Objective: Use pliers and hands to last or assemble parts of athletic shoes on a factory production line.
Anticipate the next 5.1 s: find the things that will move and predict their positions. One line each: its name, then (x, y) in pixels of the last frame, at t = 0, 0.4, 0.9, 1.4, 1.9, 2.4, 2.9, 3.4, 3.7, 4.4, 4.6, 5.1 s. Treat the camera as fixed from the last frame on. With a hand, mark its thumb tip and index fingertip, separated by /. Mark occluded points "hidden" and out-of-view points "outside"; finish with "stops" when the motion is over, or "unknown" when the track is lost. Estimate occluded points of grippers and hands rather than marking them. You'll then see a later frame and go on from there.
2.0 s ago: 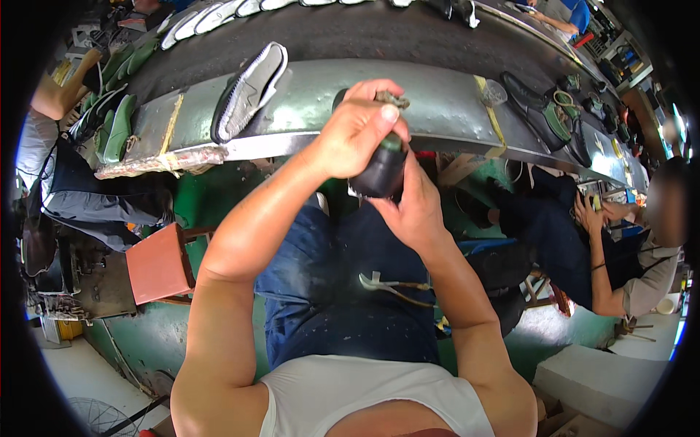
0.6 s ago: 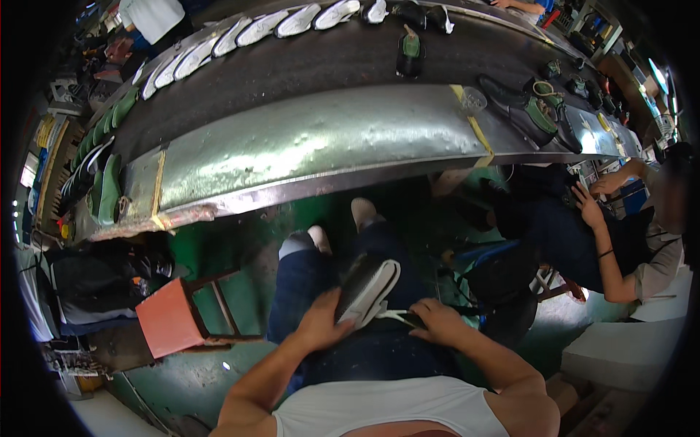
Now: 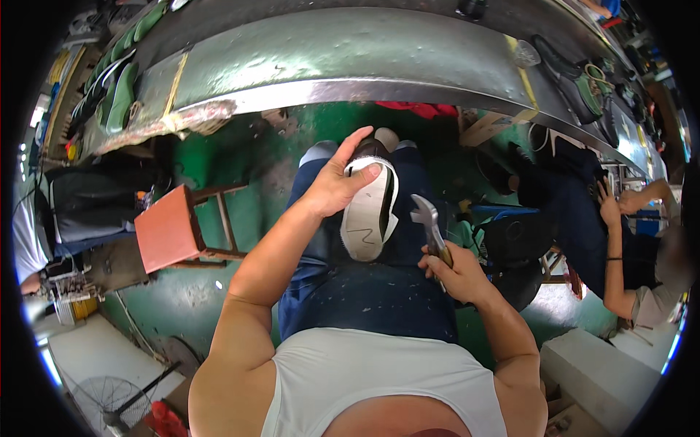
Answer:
black lasted shoe, white bottom marked Z: (369, 202) (350, 215) (346, 212) (370, 237) (370, 263) (367, 226) (384, 209) (380, 215) (384, 219) (382, 213) (385, 215) (391, 213)
lasting pliers with yellowish handles: (434, 235) (388, 217) (385, 202) (425, 191) (427, 240) (391, 172) (417, 138) (430, 195) (419, 228) (411, 209) (417, 217) (420, 199)
left hand: (380, 166)/(377, 138) (351, 180)/(351, 150) (343, 171)/(342, 149) (373, 262)/(380, 222) (377, 302)/(381, 274) (371, 260)/(365, 194) (382, 212)/(367, 186) (363, 212)/(381, 201) (363, 243)/(381, 199) (366, 204)/(368, 189) (378, 214)/(388, 189) (373, 226)/(364, 198)
right hand: (430, 260)/(424, 253) (386, 237)/(378, 225) (393, 224)/(394, 208) (399, 228)/(402, 204) (393, 265)/(391, 227) (381, 251)/(381, 181) (397, 181)/(411, 157) (408, 218)/(423, 201) (424, 246)/(427, 234) (415, 232)/(422, 219) (418, 234)/(425, 231) (419, 215)/(427, 217)

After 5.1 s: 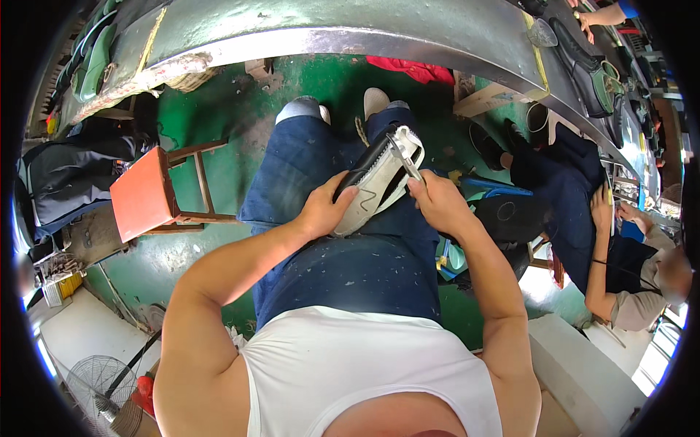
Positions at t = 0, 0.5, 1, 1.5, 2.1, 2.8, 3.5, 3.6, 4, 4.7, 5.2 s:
black lasted shoe, white bottom marked Z: (378, 180) (370, 161) (367, 176) (377, 179) (371, 172) (373, 179) (370, 180) (372, 181) (373, 172) (379, 174) (373, 174)
lasting pliers with yellowish handles: (410, 166) (427, 200) (414, 199) (408, 174) (400, 177) (422, 188) (407, 205) (394, 208) (398, 213) (401, 231) (411, 189)
left hand: (358, 192)/(350, 161) (341, 174)/(335, 103) (362, 173)/(360, 153) (365, 160)/(354, 167) (379, 153)/(371, 141) (386, 155)/(368, 147) (384, 162)/(375, 154) (386, 163)/(376, 155) (385, 162)/(369, 144) (363, 209)/(348, 167) (360, 213)/(344, 162)
right hand: (408, 184)/(417, 186) (410, 219)/(413, 207) (415, 223)/(413, 209) (413, 192)/(421, 198) (401, 199)/(406, 199) (423, 194)/(413, 201) (417, 224)/(421, 220) (407, 230)/(410, 214) (401, 230)/(407, 219) (408, 246)/(413, 244) (408, 203)/(412, 214)

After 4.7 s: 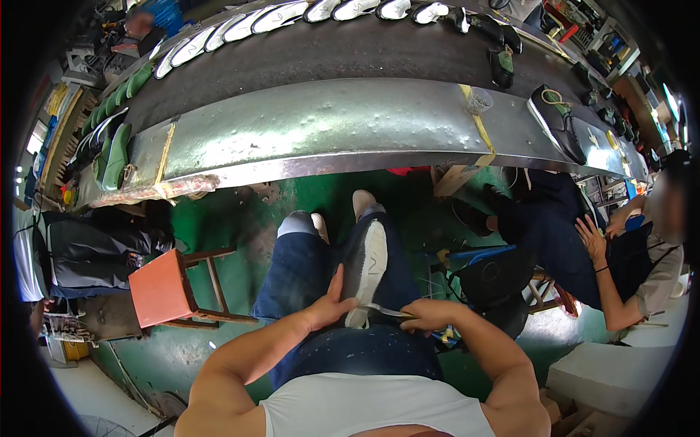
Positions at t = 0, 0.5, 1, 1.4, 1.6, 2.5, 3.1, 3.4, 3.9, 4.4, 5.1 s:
black lasted shoe, white bottom marked Z: (367, 268) (361, 269) (314, 179) (305, 128) (311, 99) (434, 35) (458, 39) stops
lasting pliers with yellowish handles: (394, 312) (395, 275) (412, 250) (419, 172) (406, 117) (407, 123) (407, 123) (407, 123) (407, 123) (407, 123) (387, 153)
black lasted shoe, white bottom marked S: hidden hidden hidden hidden hidden (419, 9) (419, 9) (423, 10) (390, 26) (235, 129) (237, 126)
black lasted shoe, white bottom marked S: hidden hidden hidden hidden hidden outside (380, 6) (389, 1) (365, 17) (201, 116) (195, 125)
left hand: (358, 299)/(341, 266) (356, 303)/(337, 262) (280, 181)/(323, 174) (284, 118)/(324, 112) (290, 95)/(330, 92) (421, 22)/(421, 34) (378, 9)/(369, 13) (413, 13)/(393, 16) (357, 31)/(340, 31) (192, 168)/(184, 166) (253, 101)/(242, 72)
right hand: (402, 323)/(407, 321) (394, 287)/(401, 296) (408, 269)/(411, 271) (419, 190)/(432, 174) (408, 135)/(424, 122) (421, 83)/(426, 87) (406, 87)/(412, 86) (407, 88)/(413, 87) (405, 87)/(411, 87) (393, 92)/(405, 91) (399, 179)/(402, 150)

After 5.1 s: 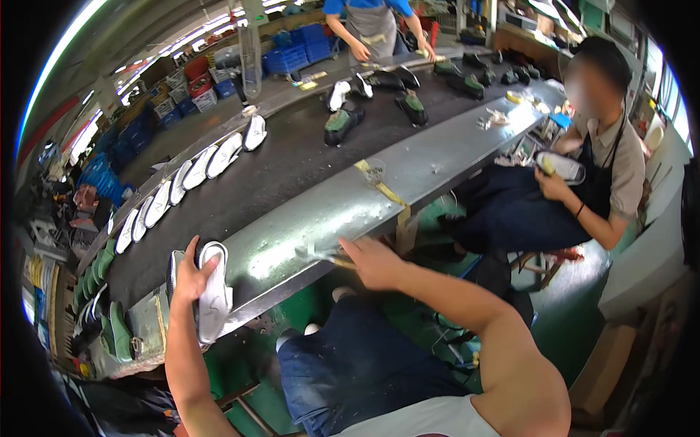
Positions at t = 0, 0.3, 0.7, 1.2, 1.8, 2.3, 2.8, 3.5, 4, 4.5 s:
lasting pliers with yellowish handles: (331, 257) (335, 336) (333, 342) (315, 344) (354, 300) (365, 356) (350, 341) (346, 329) (378, 331) (380, 350)
black lasted shoe, white bottom marked S: (213, 290) (312, 367) (333, 375) (344, 370) (342, 362) (344, 367) (330, 361) (337, 354) (358, 349) (360, 348)
left hand: (214, 262)/(195, 240) (298, 347)/(272, 326) (318, 352)/(303, 327) (321, 336)/(315, 320) (329, 331)/(318, 311) (331, 338)/(327, 321) (317, 338)/(311, 323) (333, 333)/(324, 315) (354, 364)/(337, 337) (364, 374)/(343, 348)
right hand: (351, 271)/(341, 248) (341, 365)/(344, 340) (346, 358)/(341, 340) (334, 333)/(323, 325) (360, 325)/(362, 316) (370, 363)/(365, 369) (364, 350)/(369, 345) (357, 343)/(368, 336) (380, 352)/(385, 335) (400, 355)/(389, 340)

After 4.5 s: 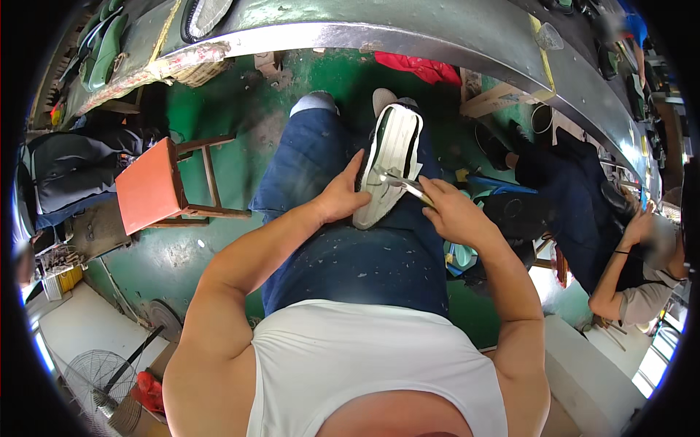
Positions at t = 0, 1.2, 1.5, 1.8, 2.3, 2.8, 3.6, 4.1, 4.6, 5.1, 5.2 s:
lasting pliers with yellowish handles: (410, 187) (434, 141) (400, 143) (412, 173) (434, 183) (413, 187) (405, 168) (402, 167) (401, 174) (409, 130) (405, 138)
black lasted shoe, white bottom marked S: (388, 166) (392, 157) (375, 164) (384, 165) (381, 139) (387, 170) (383, 163) (382, 164) stops
left hand: (364, 197)/(361, 151) (386, 169)/(393, 137) (362, 179)/(358, 151) (364, 201)/(356, 150) (402, 119)/(391, 89) (375, 163)/(365, 159) (377, 146)/(374, 129) (377, 150)/(369, 128) (378, 154)/(384, 126) (384, 159)/(388, 135) (385, 158)/(377, 124)
right hand: (424, 209)/(424, 183) (431, 166)/(435, 171) (406, 163)/(414, 169) (411, 194)/(413, 196) (424, 203)/(426, 197) (423, 211)/(423, 190) (414, 185)/(417, 179) (406, 188)/(404, 185) (397, 189)/(390, 193) (418, 145)/(420, 165) (417, 145)/(421, 163)

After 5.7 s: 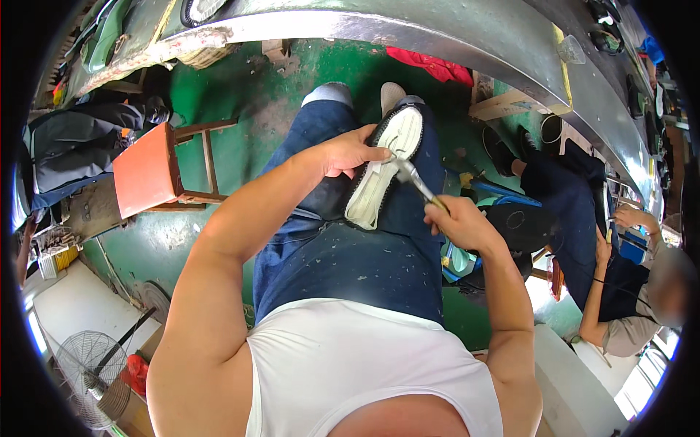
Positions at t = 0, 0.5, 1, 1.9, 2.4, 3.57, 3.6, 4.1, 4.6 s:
lasting pliers with yellowish handles: (422, 187) (391, 206) (397, 219) (415, 166) (409, 226) (410, 233) stops
black lasted shoe, white bottom marked S: (385, 166) (385, 169) (389, 171) (390, 166) (411, 68) (475, 33) (474, 33) (441, 36) (469, 3)
left hand: (393, 155)/(389, 137) (393, 159)/(389, 139) (392, 168)/(383, 136) (379, 197)/(372, 140) (367, 27)/(423, 52) outside/(504, 12) outside/(502, 10) outside/(479, 11) outside
right hand: (428, 204)/(432, 216) (404, 223)/(416, 212) (406, 240)/(414, 239) (420, 186)/(420, 194) (411, 236)/(424, 226) (417, 79)/(509, 22) (414, 77)/(507, 21) (427, 95)/(501, 23) (491, 31)/(487, 16)

